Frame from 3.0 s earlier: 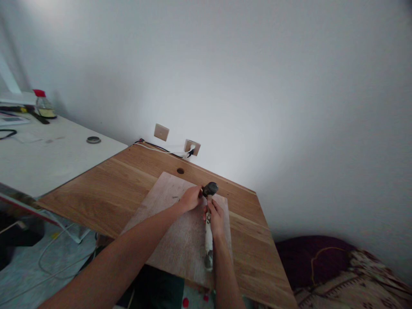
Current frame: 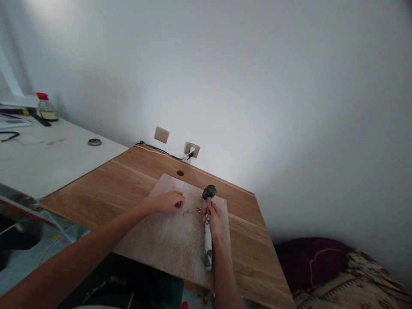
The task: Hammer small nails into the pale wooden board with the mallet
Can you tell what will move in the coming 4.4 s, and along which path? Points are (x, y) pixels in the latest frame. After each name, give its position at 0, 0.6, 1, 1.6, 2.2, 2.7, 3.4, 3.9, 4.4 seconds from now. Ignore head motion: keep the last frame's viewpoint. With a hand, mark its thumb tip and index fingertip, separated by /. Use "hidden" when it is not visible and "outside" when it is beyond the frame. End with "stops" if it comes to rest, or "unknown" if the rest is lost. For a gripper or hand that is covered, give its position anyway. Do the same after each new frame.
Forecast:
left hand: (175, 208)/(178, 210) (193, 195)/(197, 197) (192, 194)/(198, 196) (193, 197)/(198, 193) (192, 197)/(199, 187) (192, 197)/(198, 188) (196, 203)/(199, 201) (196, 209)/(199, 213) (188, 189)/(190, 189)
right hand: (207, 202)/(206, 209) (208, 202)/(207, 208) (209, 202)/(207, 207) (206, 202)/(204, 207) (203, 199)/(201, 204) (202, 199)/(200, 205) (211, 198)/(208, 200) stops

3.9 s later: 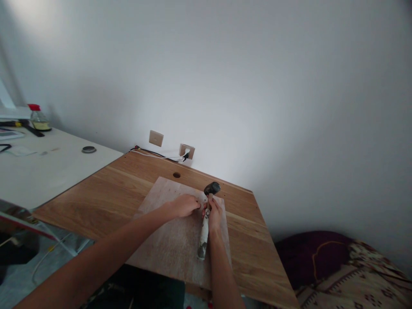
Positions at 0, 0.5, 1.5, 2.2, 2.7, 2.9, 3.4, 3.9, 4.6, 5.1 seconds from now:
mallet with black head and white handle: (207, 215) (207, 215) (200, 212) (194, 216) (200, 213) (206, 212) (204, 212) (198, 213) (188, 217) (194, 214)
small metal nail: hidden (185, 187) (186, 193) (185, 195) (186, 195) (186, 195) (186, 195) (186, 195) hidden hidden
small metal nail: hidden hidden hidden hidden hidden hidden (184, 184) (182, 191) (181, 193) hidden
left hand: (193, 210)/(197, 214) (184, 191)/(187, 191) (184, 196)/(190, 190) (182, 196)/(187, 188) (183, 197)/(189, 189) (192, 210)/(197, 211) (181, 188)/(186, 188) (178, 194)/(182, 195) (178, 194)/(183, 187) (179, 197)/(184, 190)
right hand: (209, 197)/(206, 198) (208, 198)/(205, 198) (196, 194)/(196, 201) (189, 198)/(189, 204) (198, 195)/(197, 200) (210, 193)/(208, 199) (207, 193)/(204, 197) (198, 194)/(197, 200) (184, 198)/(184, 203) (194, 194)/(192, 199)

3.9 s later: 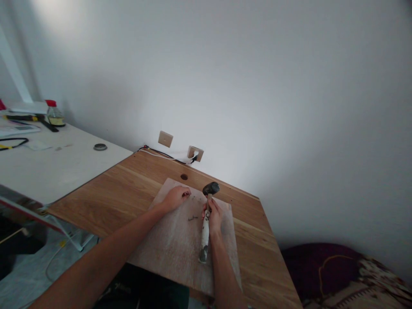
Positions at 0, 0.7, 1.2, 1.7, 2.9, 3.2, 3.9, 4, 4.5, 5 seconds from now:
mallet with black head and white handle: (207, 217) (196, 221) (203, 218) (208, 217) (206, 217) (206, 217) (193, 215) stops
left hand: (186, 197)/(190, 197) (185, 196)/(190, 190) (186, 199)/(192, 192) (196, 217)/(200, 219) (184, 193)/(186, 197) (182, 193)/(187, 190) stops
right hand: (208, 198)/(206, 204) (194, 201)/(192, 206) (203, 198)/(201, 203) (211, 198)/(208, 205) (209, 198)/(205, 206) (208, 199)/(205, 206) (192, 194)/(190, 199) stops

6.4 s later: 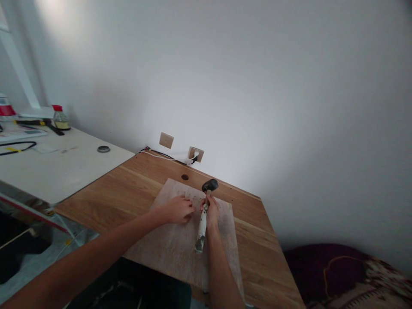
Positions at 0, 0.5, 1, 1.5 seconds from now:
mallet with black head and white handle: (205, 212) (202, 212) (201, 212) (194, 213)
left hand: (189, 217)/(191, 214) (176, 192)/(178, 195) (178, 192)/(183, 193) (178, 192)/(180, 192)
right hand: (207, 193)/(204, 200) (205, 192)/(202, 199) (203, 194)/(201, 199) (193, 195)/(192, 202)

